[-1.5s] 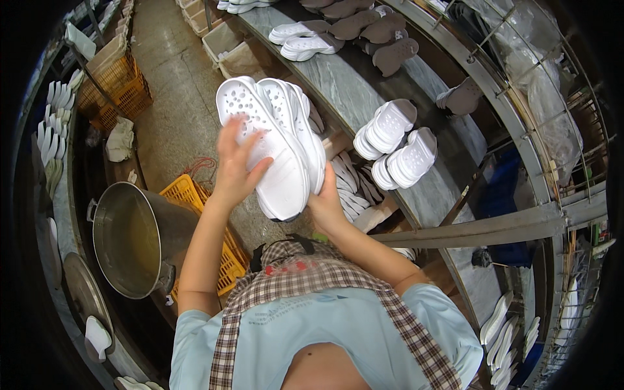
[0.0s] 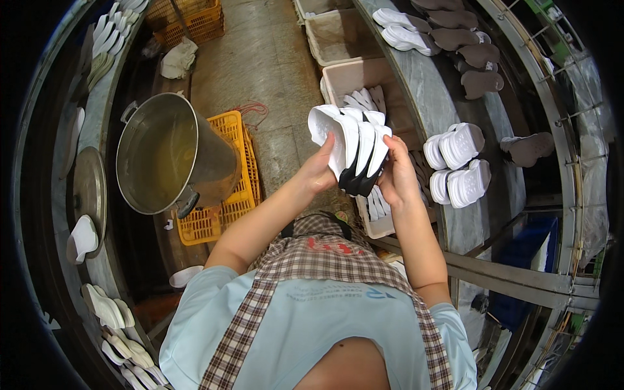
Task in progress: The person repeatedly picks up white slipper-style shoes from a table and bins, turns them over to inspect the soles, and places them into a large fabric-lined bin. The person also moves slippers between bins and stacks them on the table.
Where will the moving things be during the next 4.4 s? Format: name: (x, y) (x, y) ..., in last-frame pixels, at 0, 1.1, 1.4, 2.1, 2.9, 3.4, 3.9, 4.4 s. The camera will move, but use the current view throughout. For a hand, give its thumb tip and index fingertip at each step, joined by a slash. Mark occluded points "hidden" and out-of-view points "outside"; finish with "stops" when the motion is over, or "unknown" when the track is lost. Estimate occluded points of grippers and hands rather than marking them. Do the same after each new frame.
stack of three white shoe soles with black tread: (353, 148) (350, 113) (360, 146) (329, 135) (323, 135) (350, 153) (326, 146) (316, 156)
left hand: (330, 130)/(358, 133) (338, 103)/(340, 93) (341, 114)/(363, 115) (297, 124)/(330, 125) (302, 124)/(341, 118) (346, 114)/(350, 97) (318, 117)/(326, 100) (306, 142)/(320, 149)
right hand: (387, 137)/(384, 133) (372, 161)/(383, 126) (395, 154)/(386, 129) (421, 174)/(388, 146) (412, 170)/(373, 147) (379, 164)/(361, 143) (473, 138)/(484, 140) (457, 133)/(450, 136)

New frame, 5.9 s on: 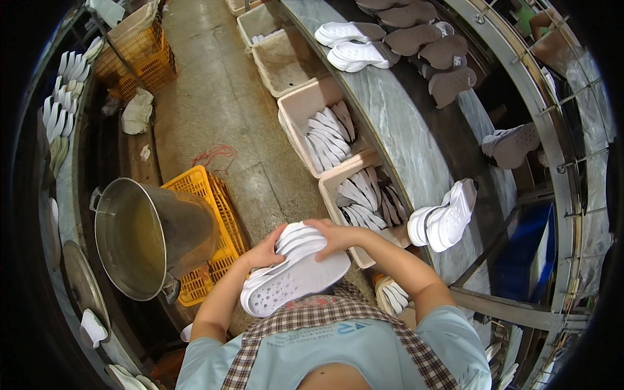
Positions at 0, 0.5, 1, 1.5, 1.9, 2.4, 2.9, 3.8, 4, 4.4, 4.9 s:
stack of three white shoe soles with black tread: (288, 249) (290, 269) (291, 274) (296, 276) (290, 284) (288, 280) (279, 257) (347, 196) stops
small stack of white shoe soles: (295, 276) (293, 290) (297, 289) (299, 295) (292, 300) (299, 295) (305, 267) (364, 187) (364, 190) stops
left hand: (284, 258)/(285, 225) (288, 280)/(290, 249) (288, 281)/(295, 254) (295, 280)/(312, 258) (290, 282)/(296, 273) (269, 269)/(271, 269) (248, 243)/(264, 241) (282, 259)/(280, 257) (293, 273)/(293, 272) (293, 268)/(293, 266) (281, 233)/(281, 232)
right hand: (317, 261)/(307, 225) (315, 285)/(295, 264) (313, 286)/(299, 269) (321, 292)/(303, 277) (310, 296)/(301, 287) (319, 297)/(310, 285) (325, 279)/(318, 262) (351, 217)/(360, 205) (350, 220)/(364, 205) (349, 208)/(370, 199) (329, 216)/(328, 213)

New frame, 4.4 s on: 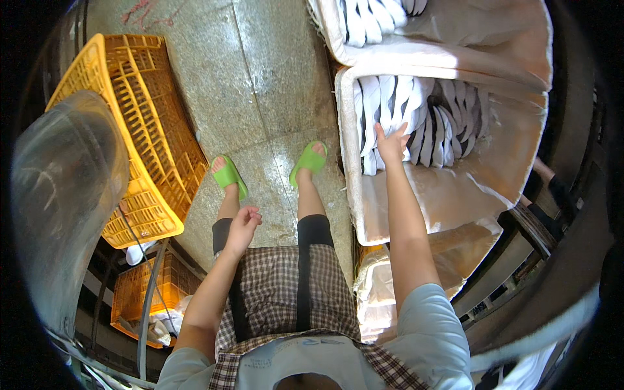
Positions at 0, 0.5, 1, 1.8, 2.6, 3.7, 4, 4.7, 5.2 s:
stack of five white shoe soles with black tread: (597, 248) (597, 248) (597, 248) (584, 245) hidden hidden hidden hidden hidden
left hand: (257, 218)/(257, 211) (237, 219)/(237, 207) (221, 258)/(223, 244) (269, 237)/(269, 229) outside/(454, 359) unknown
right hand: (374, 126)/(410, 126) (393, 326)/(393, 308) (568, 304)/(563, 296) (564, 249)/(563, 237) unknown

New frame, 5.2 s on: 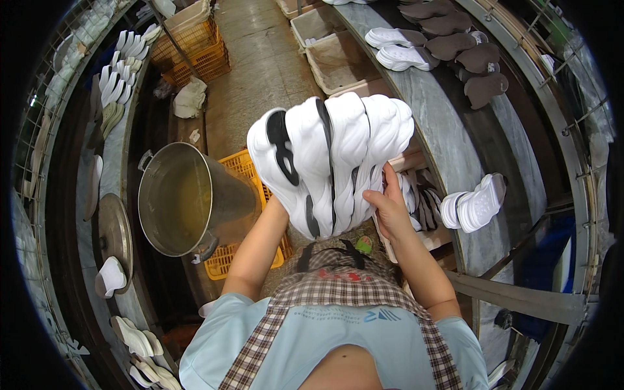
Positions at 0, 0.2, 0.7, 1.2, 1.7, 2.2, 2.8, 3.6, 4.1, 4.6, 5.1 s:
stack of five white shoe soles with black tread: (331, 161) (341, 164) (355, 192) (341, 199) (343, 243) (423, 209) (407, 221) (402, 220) stops
small stack of white shoe soles: (485, 89) (485, 89) (485, 89) (485, 89) (485, 89) (485, 89) (485, 89) (485, 89) (485, 89) (485, 89) (491, 102)
left hand: (302, 152)/(318, 143) (299, 177)/(310, 165) (307, 190)/(321, 185) (297, 187)/(297, 176) (322, 232)/(307, 221) (411, 211)/(403, 201) (410, 218)/(409, 209) (352, 210)/(350, 200) (334, 145)/(327, 126) (347, 125)/(345, 104) (348, 102)/(354, 90)
right hand: (366, 193)/(379, 161) (363, 187)/(380, 154) (378, 176)/(373, 157) (383, 183)/(372, 174) (355, 224)/(351, 215) (436, 206)/(442, 198) (423, 226)/(435, 217) (400, 194)/(411, 188) (441, 114)/(447, 108) (475, 73)/(476, 79) (488, 119)/(486, 124)

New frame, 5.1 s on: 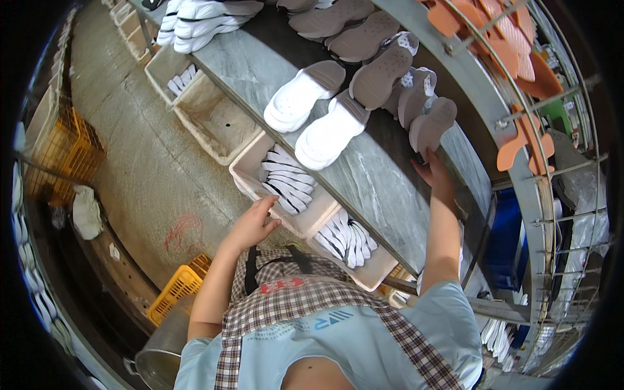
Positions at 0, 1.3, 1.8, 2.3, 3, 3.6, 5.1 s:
small stack of white shoe soles: (437, 277) (437, 277) (437, 277) (437, 277) (445, 264) (458, 274) (452, 256)
small stack of white shoe soles: (431, 126) (443, 168) (449, 180) (400, 170) (380, 160) (376, 161) (395, 149)
small stack of white shoe soles: (380, 76) (386, 96) (393, 162) (400, 158) (372, 144) (369, 142) (398, 168)
left hand: (277, 222)/(275, 198) (374, 87)/(369, 77) (384, 168)/(372, 155) (390, 176)/(388, 149) (354, 153)/(351, 118) (352, 150)/(351, 122) (391, 171)/(387, 144)
right hand: (430, 147)/(425, 149) (446, 210)/(441, 205) (445, 222)/(436, 212) (400, 189)/(409, 181) (460, 258)/(468, 261) (467, 290)/(466, 289) (408, 231)/(417, 221)

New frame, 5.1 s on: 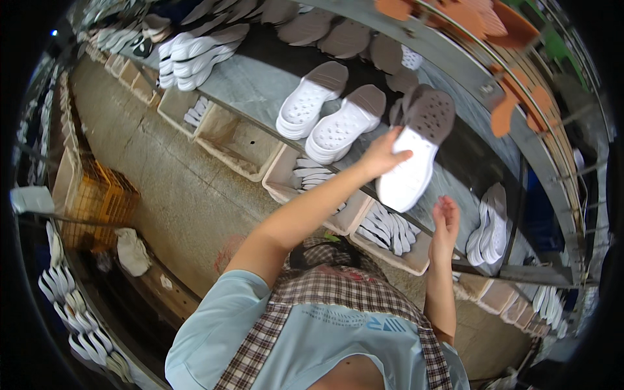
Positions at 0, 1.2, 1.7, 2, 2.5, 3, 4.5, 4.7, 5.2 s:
small stack of white shoe soles: (409, 132) (423, 139) (426, 143) (357, 114) (264, 71) (270, 53) (403, 227) (407, 231) (409, 229)
small stack of white shoe soles: (416, 149) (428, 160) (434, 161) (364, 122) (258, 72) (284, 54) (392, 232) (397, 236) (398, 237)
left hand: (411, 154)/(402, 128) (414, 159)/(402, 135) (420, 159)/(420, 138) (338, 115)/(345, 100) (243, 77)/(244, 74) (271, 64)/(262, 56) (402, 209)/(407, 196) (386, 223)/(404, 213) (390, 218)/(402, 223)
right hand: (439, 209)/(446, 197) (457, 160)/(438, 153) (447, 154)/(423, 148) (388, 123)/(375, 120) (285, 61)/(278, 75) (320, 157)/(321, 154) (306, 266)/(305, 264) (306, 263)/(305, 262) (298, 271)/(296, 270)

